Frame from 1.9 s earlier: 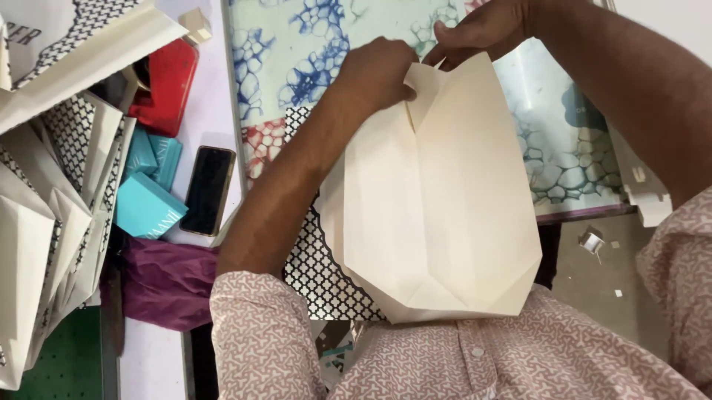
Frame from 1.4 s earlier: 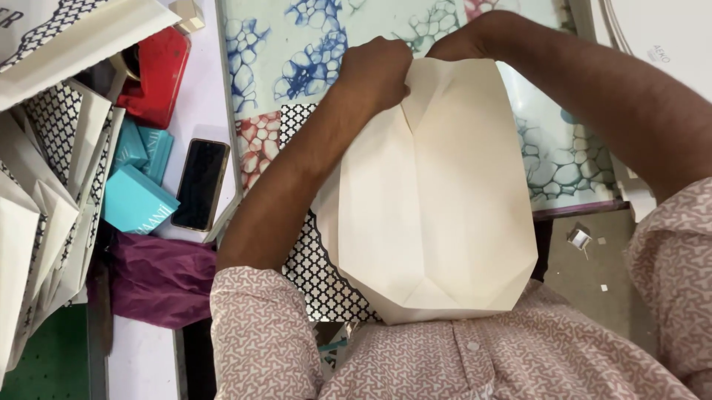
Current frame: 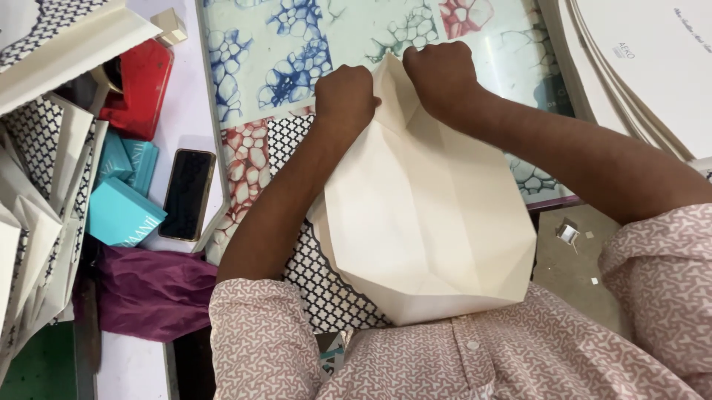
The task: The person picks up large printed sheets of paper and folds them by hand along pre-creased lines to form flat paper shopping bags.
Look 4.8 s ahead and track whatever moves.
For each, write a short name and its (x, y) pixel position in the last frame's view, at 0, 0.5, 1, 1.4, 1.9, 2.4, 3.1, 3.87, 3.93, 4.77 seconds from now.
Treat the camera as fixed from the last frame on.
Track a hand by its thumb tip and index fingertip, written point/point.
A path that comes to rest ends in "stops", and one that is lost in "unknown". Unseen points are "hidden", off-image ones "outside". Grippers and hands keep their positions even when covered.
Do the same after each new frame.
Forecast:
white paper bag with black lattice print: (406, 211) (406, 218) (396, 224) (390, 221) (397, 220) (399, 221) (379, 134) (368, 140) stops
left hand: (378, 104)/(360, 97) (390, 136)/(382, 89) (403, 170)/(383, 115) (404, 164)/(387, 113) (401, 164)/(393, 121) (388, 194)/(363, 146) (304, 94)/(294, 94) (347, 84)/(304, 71) (351, 85)/(307, 74) (368, 54)/(321, 29)
right hand: (434, 79)/(428, 71) (426, 102)/(419, 88) (415, 133)/(399, 96) (412, 128)/(406, 97) (418, 123)/(411, 93) (438, 145)/(441, 106) (407, 190)/(399, 149) (411, 148)/(398, 117) (409, 151)/(399, 120) (388, 171)/(398, 127)

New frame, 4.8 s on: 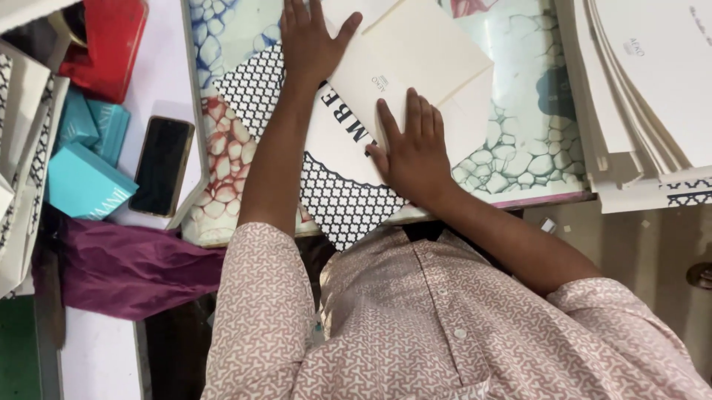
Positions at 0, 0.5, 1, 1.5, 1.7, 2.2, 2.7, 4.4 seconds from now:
white paper bag with black lattice print: (356, 106) (358, 112) (354, 117) (316, 131) (320, 132) (337, 122) (320, 117) outside
left hand: (356, 15)/outside (354, 34)/outside (356, 44)/(374, 17) (363, 55)/(340, 23) (376, 64)/(337, 32) (376, 71)/(357, 50) (365, 43)/(320, 8) outside
right hand: (371, 144)/(384, 96) (461, 111)/(466, 98) (429, 75)/(452, 40) (368, 148)/(364, 101) (366, 102)/(371, 89) outside (393, 138)/(393, 89) (438, 131)/(433, 122)

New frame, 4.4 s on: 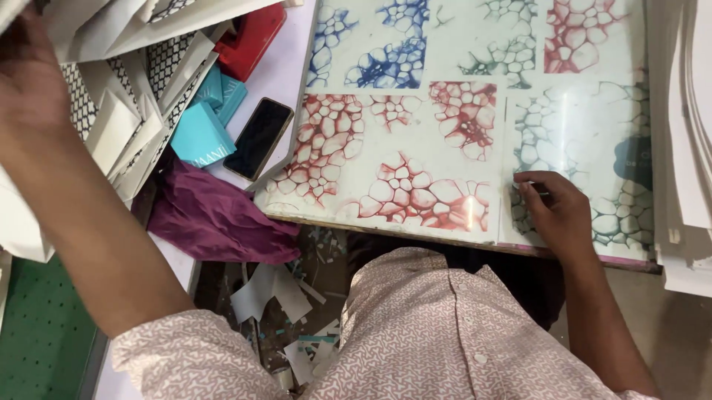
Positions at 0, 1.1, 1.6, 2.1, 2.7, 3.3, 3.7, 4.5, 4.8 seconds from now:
white AMBER printed paper bag sheet: (701, 100) (701, 100) (613, 137) (574, 153) (547, 219) (563, 205) (550, 192) (583, 152) (669, 193)
left hand: outside (412, 216)/(416, 197) (414, 189)/(412, 186) (324, 128)/(337, 125) (490, 84)/(491, 48) (452, 22)/(446, 25) (423, 89)/(420, 98) (455, 206)/(437, 112) (507, 252)/(509, 230)

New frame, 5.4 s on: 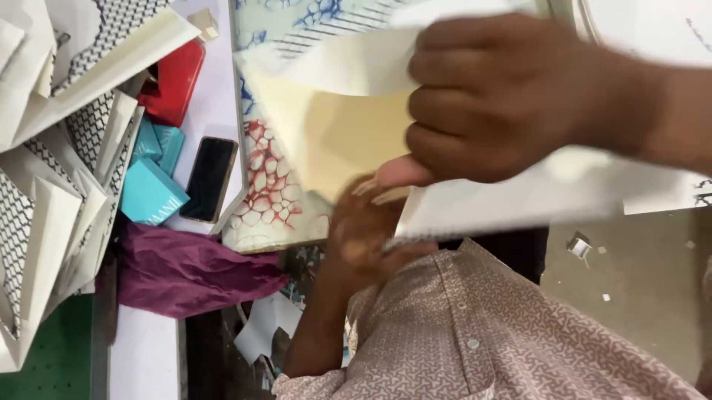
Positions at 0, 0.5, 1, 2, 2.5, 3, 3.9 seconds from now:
white AMBER printed paper bag sheet: (467, 128) (440, 111) (366, 75) (476, 73) (496, 132) (480, 72) (464, 119)
left hand: (442, 263)/(437, 208) (356, 195)/(337, 187) (356, 206)/(336, 187) (404, 250)/(373, 207) (367, 214)/(365, 183) (462, 229)/(462, 199) (292, 216)/(297, 191)
right hand: (393, 175)/(466, 116) (410, 311)/(466, 219) (326, 231)/(384, 205) (387, 299)/(408, 244) (365, 194)/(446, 124) (394, 252)/(433, 204) (630, 210)/(629, 208)

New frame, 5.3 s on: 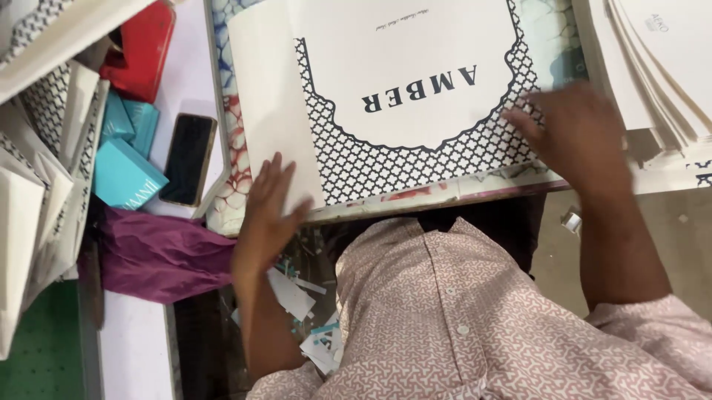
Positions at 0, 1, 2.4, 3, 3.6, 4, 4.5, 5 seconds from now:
white AMBER printed paper bag sheet: (400, 72) (392, 69) (406, 68) (397, 63) (406, 82) (375, 62) (385, 77) (394, 73)
left hand: (316, 214)/(296, 164) (303, 58)/(264, 44) (269, 205)/(260, 182) (253, 200)/(259, 194) (260, 175)/(259, 160) (254, 169)/(257, 158) (312, 159)/(273, 109) (353, 102)/(322, 56)
right hand: (501, 131)/(526, 98) (484, 109)/(508, 62) (505, 109)/(522, 73) (507, 109)/(527, 70) (543, 78)/(541, 55) (522, 73)/(513, 61) (479, 112)/(471, 80) (444, 132)/(450, 85)

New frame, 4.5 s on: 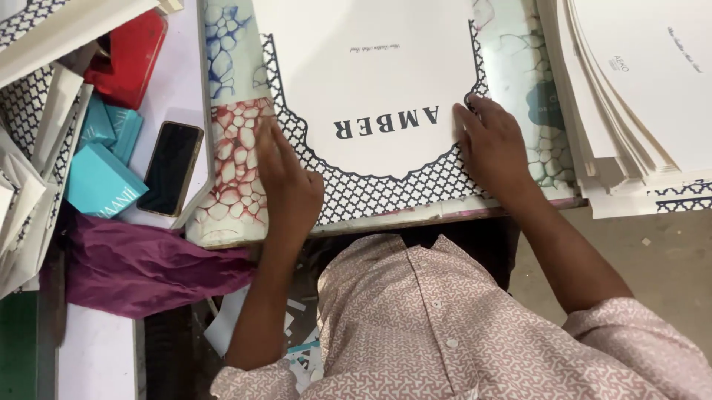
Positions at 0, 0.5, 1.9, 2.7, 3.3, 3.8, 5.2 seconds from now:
white AMBER printed paper bag sheet: (380, 94) (388, 91) (383, 81) (400, 56) (349, 79) (391, 93) (366, 93)
left hand: (306, 170)/(270, 118) (347, 117)/(320, 71) (343, 36)/(308, 9) (274, 92)/(261, 79) outside (394, 113)/(367, 49) (384, 90)/(344, 35)
right hand: (466, 132)/(460, 102) (434, 149)/(440, 106) (427, 139)/(457, 89) (502, 117)/(512, 104) (510, 92)/(515, 83) (486, 83)/(492, 61) (469, 120)/(453, 116)

